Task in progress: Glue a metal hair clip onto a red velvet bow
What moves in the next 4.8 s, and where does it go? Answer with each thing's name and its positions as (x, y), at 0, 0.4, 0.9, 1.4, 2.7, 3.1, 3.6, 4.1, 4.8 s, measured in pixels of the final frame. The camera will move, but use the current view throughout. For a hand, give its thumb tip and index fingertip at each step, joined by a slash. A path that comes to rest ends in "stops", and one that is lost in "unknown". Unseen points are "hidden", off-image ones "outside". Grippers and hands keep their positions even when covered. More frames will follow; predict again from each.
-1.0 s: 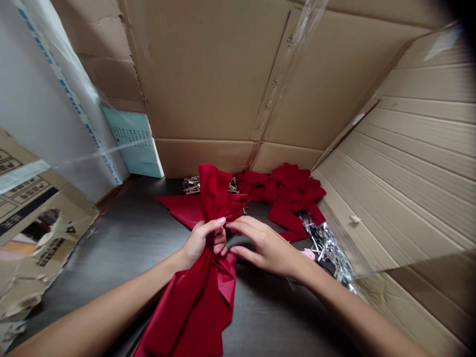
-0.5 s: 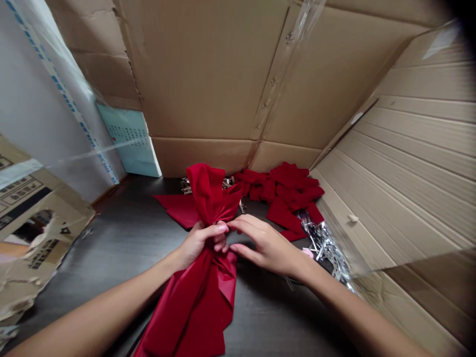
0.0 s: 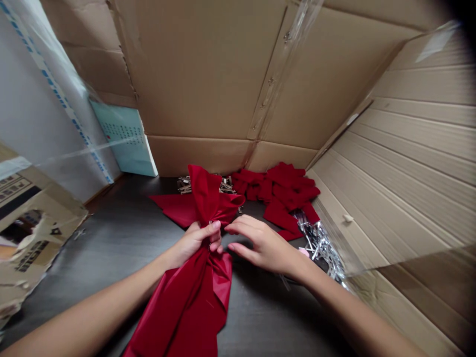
left hand: (221, 223)/(212, 241) (223, 225)/(210, 239) (223, 226)/(211, 240) (217, 218)/(213, 236) (220, 227)/(205, 241) (219, 229)/(203, 241) stops
right hand: (230, 246)/(224, 234) (230, 247)/(224, 238) (229, 250)/(222, 239) (229, 246)/(221, 230) (228, 249)/(221, 240) (248, 248)/(241, 257) (256, 258)/(253, 264) (252, 260)/(247, 263) (241, 296)/(242, 297)

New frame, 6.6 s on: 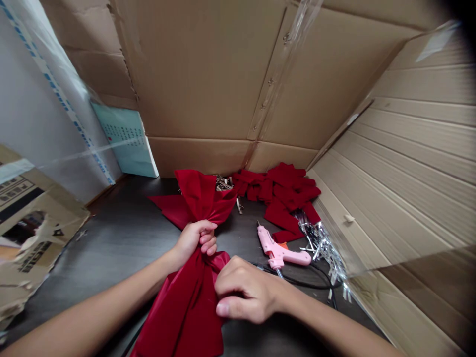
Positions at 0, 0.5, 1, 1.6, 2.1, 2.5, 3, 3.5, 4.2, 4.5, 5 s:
metal hair clip: hidden hidden hidden hidden hidden hidden (214, 233) (215, 232) (215, 232) (208, 235) (209, 242)
left hand: (216, 225)/(201, 239) (217, 225)/(203, 239) (218, 225)/(202, 238) (218, 230)/(220, 229) (224, 229)/(225, 228) (228, 235)/(223, 233) (230, 238)/(221, 242) (231, 237)/(223, 238) (229, 236)/(225, 238) (219, 234)/(225, 225) (220, 227)/(235, 208)
right hand: (216, 313)/(239, 303) (224, 313)/(230, 313) (227, 302)/(225, 310) (225, 303)/(224, 309) (224, 304)/(223, 309) (225, 303)/(224, 309) (224, 241)/(225, 237) (223, 239)/(228, 236) (224, 237)/(230, 235) (228, 230)/(232, 232) (210, 264)/(210, 254)

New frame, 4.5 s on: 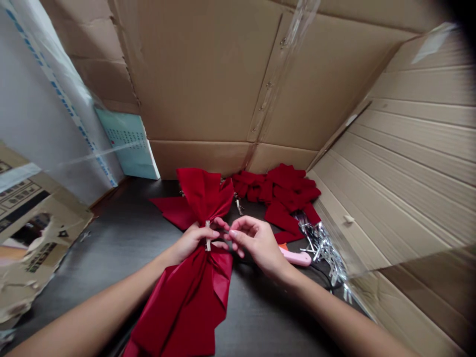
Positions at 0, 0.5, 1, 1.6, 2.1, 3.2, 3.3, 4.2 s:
red velvet bow: (203, 256) (207, 255) (208, 255) (205, 249) (199, 243) (205, 252) stops
metal hair clip: (208, 236) (209, 242) (211, 239) (201, 233) (196, 226) (205, 236) stops
pink hot glue gun: (284, 255) (284, 255) (284, 255) (272, 253) (266, 245) (257, 265) stops
left hand: (219, 235)/(225, 227) (220, 228)/(234, 209) (216, 232)/(220, 231) (210, 233)/(211, 229) (202, 225)/(200, 223) (210, 238)/(210, 231) (209, 238)/(209, 232) (212, 241)/(211, 235)
right hand: (228, 231)/(232, 233) (211, 265)/(210, 254) (216, 259)/(216, 255) (267, 229)/(266, 234) (279, 253)/(273, 246) (259, 267)/(266, 273) (260, 267)/(266, 273) (264, 268)/(272, 273)

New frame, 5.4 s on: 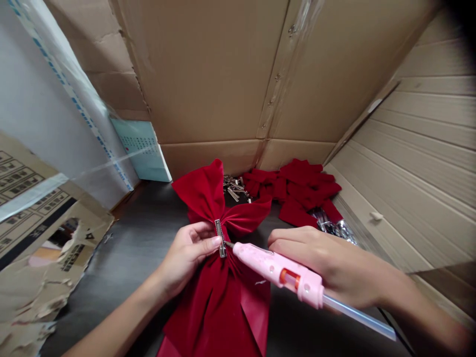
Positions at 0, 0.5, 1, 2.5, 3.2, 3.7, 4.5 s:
right hand: (290, 276)/(298, 278) (283, 273)/(296, 277) (281, 273)/(291, 276) (285, 276)/(297, 279) (286, 279)/(299, 280) stops

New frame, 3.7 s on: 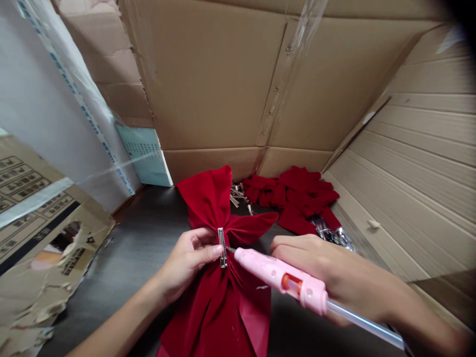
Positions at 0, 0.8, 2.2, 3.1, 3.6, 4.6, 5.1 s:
red velvet bow: (222, 258) (224, 259) (225, 261) (224, 261) (221, 259) (219, 263) (217, 266)
pink hot glue gun: (281, 277) (282, 276) (288, 286) (296, 275) (300, 267) (289, 286) (285, 292)
left hand: (228, 249)/(228, 238) (228, 250)/(228, 241) (231, 254)/(230, 244) (228, 251)/(229, 239) (222, 246)/(225, 236) (225, 247)/(223, 250) (227, 249)/(225, 248)
right hand: (286, 285)/(300, 288) (288, 286)/(301, 288) (292, 290)/(306, 292) (305, 288)/(308, 286) (308, 279)/(303, 276) (296, 294)/(307, 299) (290, 297)/(306, 303)

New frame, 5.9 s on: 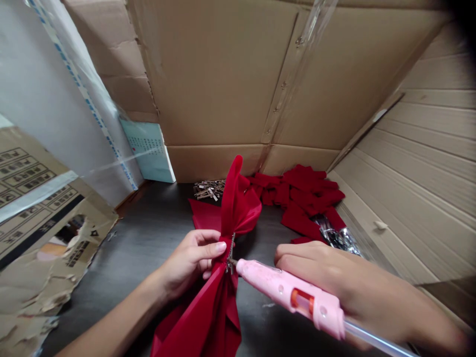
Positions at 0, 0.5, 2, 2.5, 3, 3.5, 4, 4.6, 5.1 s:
red velvet bow: (220, 262) (221, 263) (221, 262) (214, 259) (212, 255) (216, 249) stops
metal hair clip: (232, 254) (232, 254) (232, 253) (219, 236) (214, 231) (216, 233) stops
pink hot glue gun: (291, 294) (291, 297) (292, 299) (299, 245) (276, 249) (293, 255) hidden hidden hidden
left hand: (231, 247)/(228, 244) (231, 248)/(227, 245) (231, 249)/(225, 244) (217, 233)/(211, 235) (212, 232)/(209, 229) (217, 233)/(215, 231) (217, 233)/(214, 231) (220, 233)/(214, 234) (220, 232)/(214, 235)
right hand: (297, 298)/(313, 304) (298, 298)/(313, 304) (299, 300)/(314, 306) (306, 259)/(318, 265) (294, 256)/(285, 246) (299, 265)/(316, 262) (297, 263)/(315, 264) (285, 276)/(298, 257) (284, 282)/(299, 270)

